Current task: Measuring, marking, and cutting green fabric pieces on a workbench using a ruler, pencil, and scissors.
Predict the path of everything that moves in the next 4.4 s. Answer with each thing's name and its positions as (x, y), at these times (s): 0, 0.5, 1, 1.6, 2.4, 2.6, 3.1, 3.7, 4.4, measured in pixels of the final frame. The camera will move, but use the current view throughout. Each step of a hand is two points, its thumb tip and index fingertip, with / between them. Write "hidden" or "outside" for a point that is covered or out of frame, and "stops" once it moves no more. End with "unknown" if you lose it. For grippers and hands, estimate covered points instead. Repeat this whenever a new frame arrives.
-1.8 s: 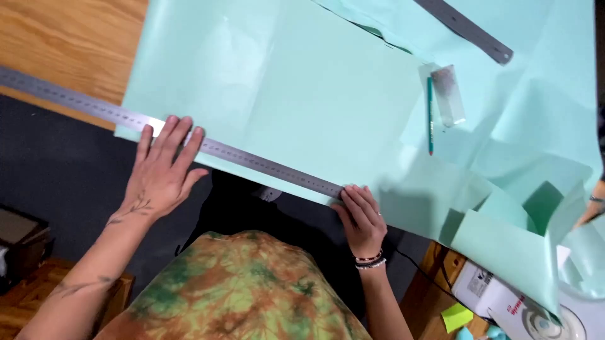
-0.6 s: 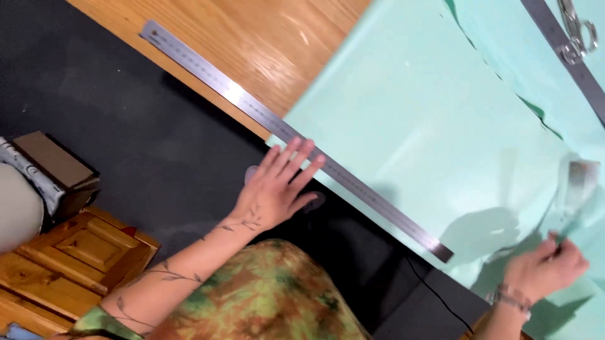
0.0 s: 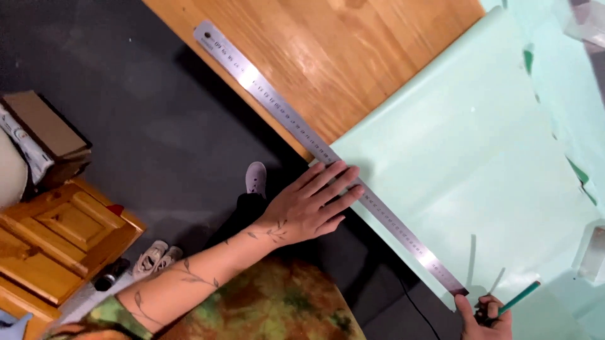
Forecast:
shorter steel ruler: (333, 162) (335, 161) (333, 158) (331, 157) (322, 161) (322, 161) (331, 171) (316, 159) (323, 160)
teal pencil: (511, 302) (516, 306) (514, 304) (513, 304) (512, 301) (511, 300) (498, 319) (508, 306) (515, 297)
left hand: (348, 212)/(363, 188) (330, 210)/(359, 188) (328, 212)/(359, 188) (330, 212)/(358, 186) (337, 213)/(360, 189) (338, 212)/(362, 188) (339, 216)/(366, 194) (347, 225)/(379, 205) (350, 187)/(373, 193)
right hand: (458, 295)/(480, 305) (462, 299)/(482, 308) (460, 297)/(481, 306) (460, 297)/(480, 307) (457, 298)/(484, 318) (459, 298)/(481, 310) (450, 305)/(477, 312) (454, 298)/(473, 310) (463, 297)/(486, 318)

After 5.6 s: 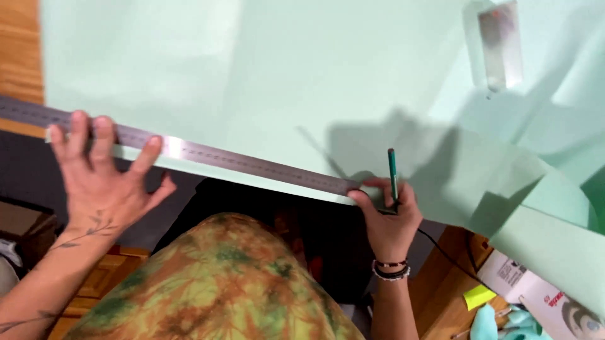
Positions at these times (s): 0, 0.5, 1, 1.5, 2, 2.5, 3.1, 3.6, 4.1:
shorter steel ruler: (123, 135) (123, 133) (153, 135) (122, 130) (112, 131) (92, 148) (257, 154) (400, 97) (392, 91)
teal pencil: (393, 179) (385, 215) (376, 205) (411, 209) (406, 216) (349, 247) (338, 319) (329, 260) (318, 262)
left hand: (186, 186)/(156, 137) (156, 170)/(162, 133) (341, 222)/(360, 190) (331, 214)/(358, 189) (333, 216)/(361, 190) (278, 182)/(280, 162) (281, 253)/(304, 252) (404, 163)/(446, 136) (392, 132)/(438, 26)
right hand: (354, 191)/(370, 191) (376, 208)/(363, 218) (369, 212)/(358, 199) (373, 192)/(379, 193) (374, 193)/(376, 197) (350, 212)/(361, 193) (325, 296)/(327, 302) (349, 234)/(340, 218) (338, 232)/(334, 218)

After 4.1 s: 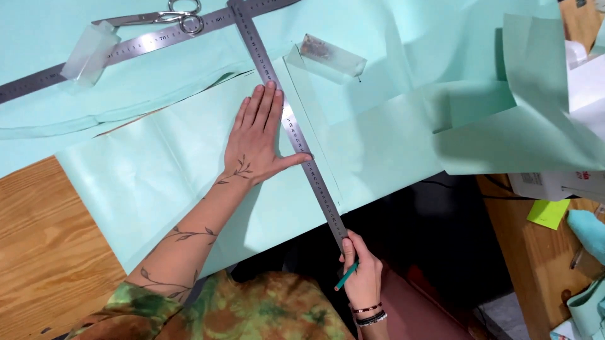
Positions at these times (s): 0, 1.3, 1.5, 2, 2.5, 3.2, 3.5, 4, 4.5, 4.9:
shorter steel ruler: (296, 134) (299, 145) stops
teal pencil: (349, 273) (337, 256) stops
left hand: (311, 158)/(279, 91) (313, 162)/(278, 92) (313, 162)/(277, 92) (313, 164)/(276, 93) (313, 164)/(277, 93) (315, 170)/(278, 93) (316, 174)/(278, 92) stops
right hand: (346, 242)/(343, 232) (331, 227)/(334, 218) stops

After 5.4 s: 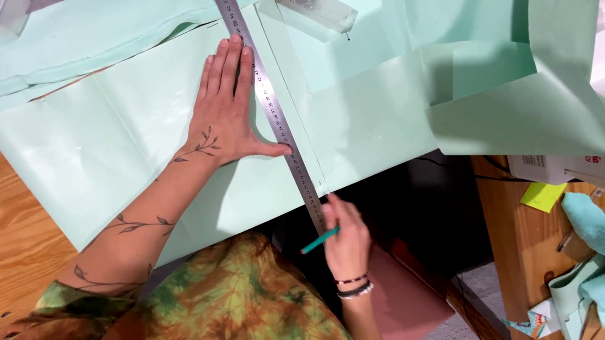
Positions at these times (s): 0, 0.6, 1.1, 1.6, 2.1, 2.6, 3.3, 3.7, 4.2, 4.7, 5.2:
shorter steel ruler: (277, 121) (281, 128) (280, 130) (279, 130) (278, 129) (275, 129) (272, 124) (266, 109) (377, 13) (370, 48) outside
teal pencil: (323, 238) (357, 209) (359, 214) (346, 193) (347, 186) (314, 96) outside (344, 212) (423, 156) (376, 120) (335, 68)
left hand: (295, 152)/(247, 49) (301, 160)/(251, 47) (302, 160)/(250, 48) (301, 159)/(251, 48) (299, 159)/(249, 46) (301, 157)/(249, 46) (300, 157)/(250, 46) (263, 168)/(218, 99) (179, 282)/(183, 259) (163, 272)/(172, 253) (208, 246)/(210, 231)
right hand: (327, 208)/(328, 195) (331, 198)/(335, 198) (337, 203)/(336, 205) (324, 192)/(329, 195) (325, 186)/(326, 188) (292, 107)/(295, 111) outside (312, 226)/(329, 222) (382, 160)/(399, 171) (368, 140)/(379, 143) (312, 79)/(309, 63)

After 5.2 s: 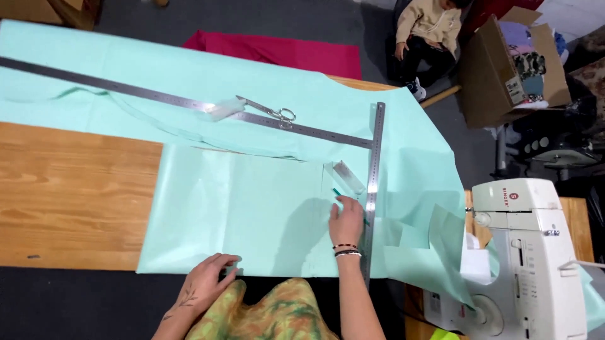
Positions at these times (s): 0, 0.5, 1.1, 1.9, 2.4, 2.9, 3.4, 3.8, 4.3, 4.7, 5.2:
teal pencil: (350, 206) (344, 221) stops
folded glossy green fabric piece: (246, 210) (246, 210) (246, 210) (253, 205) (256, 207) (258, 205) (258, 205) (261, 200) (270, 205) stops
ball-head sewing pin: hidden hidden (311, 240) (316, 190) (317, 194) (315, 196) (314, 196) (312, 192) (311, 190) stops
left hand: (237, 269)/(240, 261) (256, 273)/(260, 265) (307, 180)/(318, 167) (314, 177)/(314, 169) (319, 173)/(315, 170) (312, 184)/(312, 180) (313, 184)/(312, 177) (310, 186)/(310, 180) (322, 192)/(322, 177) (312, 217)/(316, 207) (310, 232)/(313, 226)
right hand: (337, 206)/(338, 198) (355, 194)/(359, 191) (313, 242)/(310, 238) (316, 193)/(317, 191) (314, 199)/(317, 199) (314, 197)/(316, 197) (315, 199)/(316, 197) (315, 192)/(325, 199) (326, 274)/(332, 275) (316, 277)/(322, 279) (314, 279)/(324, 285)

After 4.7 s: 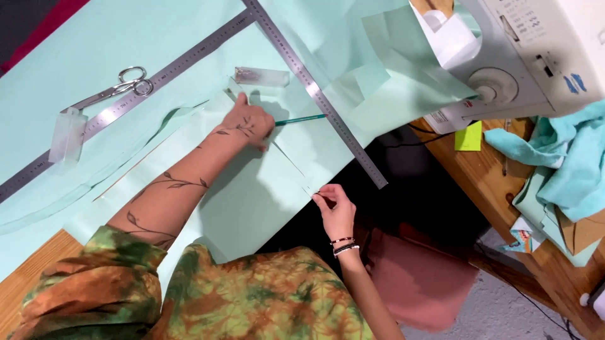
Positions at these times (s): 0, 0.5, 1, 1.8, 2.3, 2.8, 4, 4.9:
metal scissors: (113, 91) (113, 91) (113, 91) (113, 91) (113, 91) (113, 91) (127, 95) (347, 211)
folded glossy green fabric piece: (217, 189) (217, 189) (217, 189) (202, 183) (204, 181) (205, 177) (197, 216) (197, 216)
ball-head sewing pin: (314, 195) (318, 195) (332, 206) (292, 179) (291, 179) (291, 177) hidden (286, 173)
left hand: (264, 150)/(259, 137) (278, 162)/(275, 155) (276, 161)/(273, 156) (285, 169)/(284, 161) (281, 165)/(285, 163) (282, 164)/(286, 162) (305, 248)/(303, 237) (294, 212)/(303, 210)
right hand: (314, 195)/(321, 192) (316, 197)/(328, 193) (333, 208)/(331, 200) (293, 184)/(295, 181) (294, 181)/(292, 179) (293, 180)/(292, 179) (161, 92)/(152, 89) (347, 228)/(361, 231)

